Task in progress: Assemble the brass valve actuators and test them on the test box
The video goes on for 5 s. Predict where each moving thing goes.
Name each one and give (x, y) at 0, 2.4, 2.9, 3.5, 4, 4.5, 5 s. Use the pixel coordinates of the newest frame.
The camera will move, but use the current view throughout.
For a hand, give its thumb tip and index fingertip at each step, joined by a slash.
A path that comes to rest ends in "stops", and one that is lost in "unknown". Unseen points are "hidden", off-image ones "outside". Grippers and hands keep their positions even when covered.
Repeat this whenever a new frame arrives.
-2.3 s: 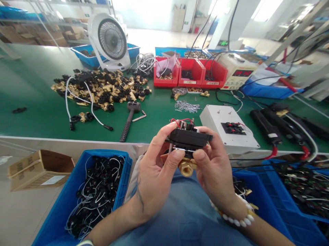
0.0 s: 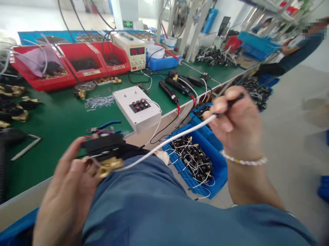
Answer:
black actuator with white cable: hidden hidden (76, 139) outside outside outside (57, 136)
white test lead with black connector: (156, 131) hidden (141, 145) (121, 143) (121, 144) (124, 151) (124, 151)

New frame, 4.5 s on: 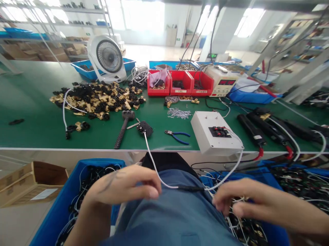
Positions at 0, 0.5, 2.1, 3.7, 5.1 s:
black actuator with white cable: (145, 128) (148, 127) (177, 165) (156, 136) (153, 136)
brass valve with black round cap: hidden hidden hidden (100, 194) (152, 168)
left hand: (164, 191)/(160, 194) (150, 128)/(144, 128) (163, 163)/(165, 163) (112, 147)/(118, 142) (152, 179)/(157, 161)
right hand: (223, 204)/(214, 205) (208, 115)/(207, 118) (172, 194)/(182, 145) (154, 135)/(160, 129) (166, 155)/(154, 169)

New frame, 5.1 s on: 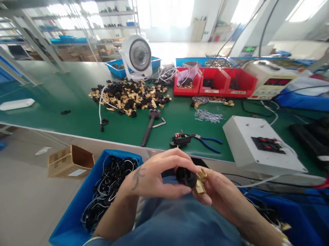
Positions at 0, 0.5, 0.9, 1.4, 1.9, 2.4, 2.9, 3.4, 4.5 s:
brass valve with black round cap: (191, 179) (214, 188) (215, 189) (202, 168) (187, 152) (193, 166) (199, 163) (196, 165) (198, 176)
blue-handled cutting pliers: (206, 141) (206, 141) (206, 141) (206, 141) (210, 138) (239, 156) (298, 193) (279, 207) (242, 199)
left hand: (192, 192)/(199, 173) (219, 210)/(225, 171) (223, 217)/(226, 173) (207, 172)/(206, 158) (193, 154)/(188, 147) (190, 152)/(207, 165) (201, 167)/(207, 152) (212, 176)/(205, 156) (225, 192)/(211, 167)
right hand: (210, 167)/(190, 179) (219, 204)/(211, 170) (217, 206)/(216, 175) (208, 176)/(208, 160) (212, 137)/(212, 146) (269, 161)/(239, 174) (296, 196)/(264, 156) (258, 189)/(230, 189) (222, 179)/(217, 207)

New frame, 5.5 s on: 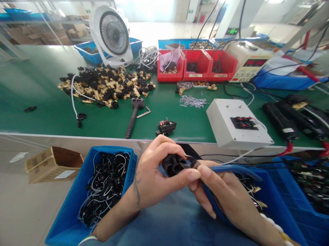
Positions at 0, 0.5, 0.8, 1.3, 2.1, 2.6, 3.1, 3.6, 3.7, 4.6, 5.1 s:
brass valve with black round cap: (174, 164) (176, 166) (175, 165) (174, 163) (170, 145) (169, 155) (170, 146) (172, 148) (173, 149) (185, 145) (191, 158)
blue-handled cutting pliers: (210, 172) (210, 171) (210, 171) (208, 168) (203, 164) (203, 165) (195, 129) (192, 126) stops
left hand: (203, 172)/(187, 159) (206, 177)/(193, 163) (208, 178)/(191, 163) (205, 173)/(189, 157) (197, 165)/(171, 128) (200, 165)/(179, 143) (188, 152)/(176, 124) (193, 162)/(179, 129) (195, 164)/(181, 130) (158, 127)/(161, 131) (174, 131)/(170, 121)
right hand: (193, 160)/(192, 187) (194, 160)/(197, 191) (194, 160)/(195, 191) (194, 154)/(193, 189) (199, 151)/(190, 180) (197, 149)/(189, 182) (185, 131)/(185, 137) (188, 131)/(189, 154) (183, 139)/(194, 162) (191, 142)/(178, 146) (184, 168)/(184, 144)

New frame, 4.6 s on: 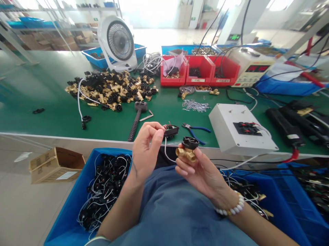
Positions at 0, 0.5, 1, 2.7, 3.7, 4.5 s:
black actuator with white cable: (171, 131) (172, 130) (170, 127) (202, 133) (170, 128) (171, 129)
brass valve with black round cap: (188, 150) (194, 163) (184, 154) (213, 166) (176, 140) hidden
left hand: (162, 131)/(165, 135) (176, 135)/(173, 125) (159, 118)/(169, 114) (213, 172)/(194, 126) (177, 143)/(165, 127) (176, 135)/(167, 128)
right hand: (194, 147)/(181, 150) (187, 173)/(188, 148) (184, 158)/(179, 144) (238, 121)/(205, 118) (191, 103)/(195, 103) unknown

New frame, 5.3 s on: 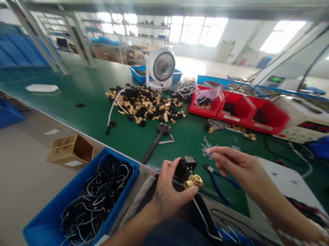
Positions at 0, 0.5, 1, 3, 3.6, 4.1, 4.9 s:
black actuator with white cable: (186, 166) (198, 173) (203, 178) (194, 170) stops
brass valve with black round cap: (193, 181) (207, 200) (213, 207) (197, 185) stops
blue-handled cutting pliers: (218, 179) (218, 179) hidden (309, 164) (235, 171) (326, 179) (256, 182)
left hand: (195, 188)/(184, 160) (205, 201)/(192, 162) (209, 207)/(198, 165) (198, 191)/(192, 162) stops
right hand: (210, 151)/(205, 152) (225, 181)/(223, 186) (223, 184)/(213, 185) (250, 169)/(243, 158) (233, 172)/(229, 168) (256, 165)/(258, 162) (234, 173)/(235, 173)

